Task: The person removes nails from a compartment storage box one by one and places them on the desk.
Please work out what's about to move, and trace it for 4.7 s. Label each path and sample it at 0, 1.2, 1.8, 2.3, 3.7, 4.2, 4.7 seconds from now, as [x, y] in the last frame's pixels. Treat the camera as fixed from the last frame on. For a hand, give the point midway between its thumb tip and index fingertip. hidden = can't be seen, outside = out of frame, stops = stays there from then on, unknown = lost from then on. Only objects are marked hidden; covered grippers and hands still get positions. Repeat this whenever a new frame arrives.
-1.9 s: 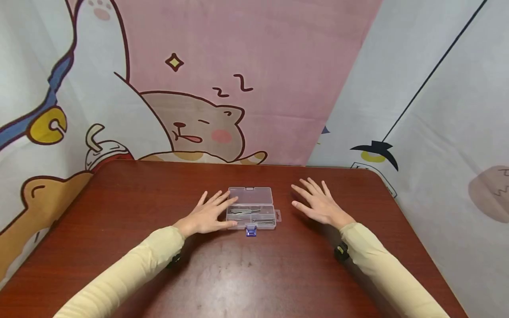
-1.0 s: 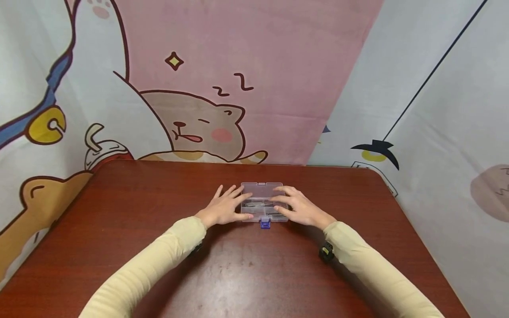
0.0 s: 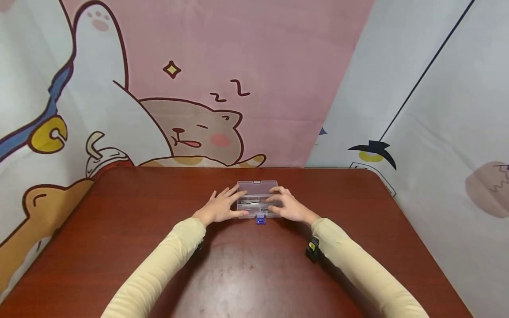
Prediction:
thin metal nail: hidden hidden [268, 202] [280, 195] [300, 192] stops
right hand: [272, 206] [274, 205] [280, 202] [294, 193] [313, 191] stops

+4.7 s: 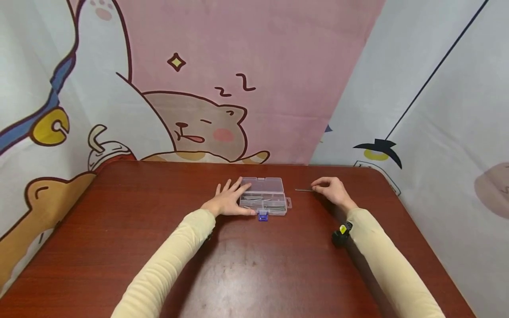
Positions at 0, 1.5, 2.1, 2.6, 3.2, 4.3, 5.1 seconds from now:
right hand: [318, 187] [276, 202] [276, 206] [276, 204] stops

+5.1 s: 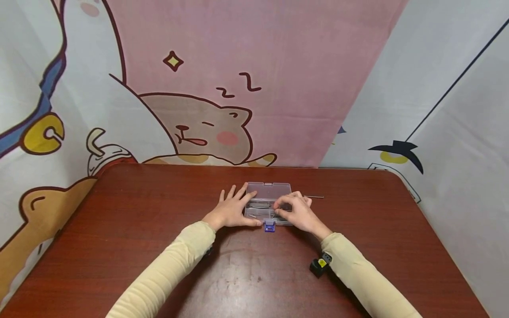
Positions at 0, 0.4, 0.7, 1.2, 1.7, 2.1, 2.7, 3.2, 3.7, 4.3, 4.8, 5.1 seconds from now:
thin metal nail: hidden [276, 204] [281, 199] [299, 196] [311, 194] [323, 189] [324, 190] [315, 194] hidden hidden hidden hidden
right hand: [280, 211] [286, 205] [292, 201] [310, 196] [320, 192] [328, 190] [330, 189] [321, 192] [315, 194] [313, 194] [303, 197] [298, 197]

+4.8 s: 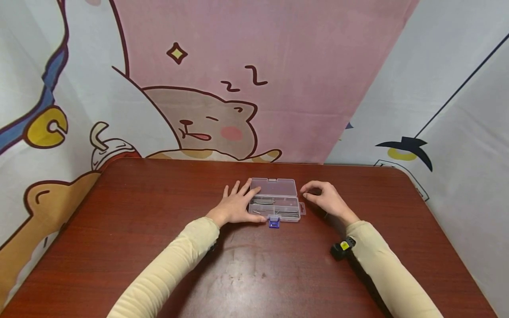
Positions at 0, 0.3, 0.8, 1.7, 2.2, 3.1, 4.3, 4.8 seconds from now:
right hand: [308, 194] [303, 194] [285, 199] [271, 205] [268, 208] stops

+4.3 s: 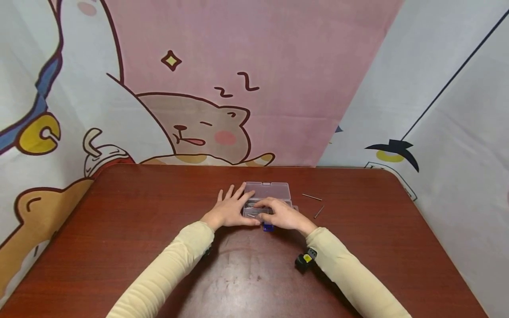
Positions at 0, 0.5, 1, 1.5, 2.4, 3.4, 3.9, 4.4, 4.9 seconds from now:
thin metal nail: hidden hidden hidden hidden [257, 203] [281, 199] [295, 195] [305, 192] [309, 193]
right hand: [263, 212] [265, 212] [265, 213] [264, 213] [264, 204] [290, 200] [303, 197] [313, 195] [319, 196]

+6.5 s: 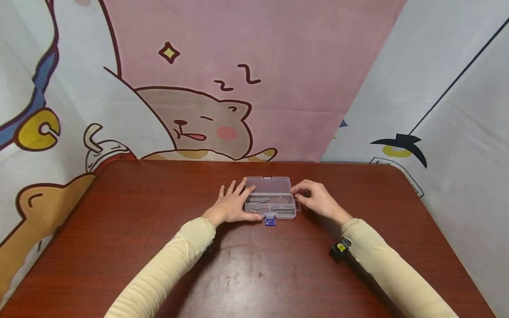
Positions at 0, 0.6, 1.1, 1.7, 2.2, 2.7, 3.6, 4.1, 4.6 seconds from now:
right hand: [299, 195] [279, 201] [274, 205] [274, 207] [274, 207] [274, 207] [269, 207] stops

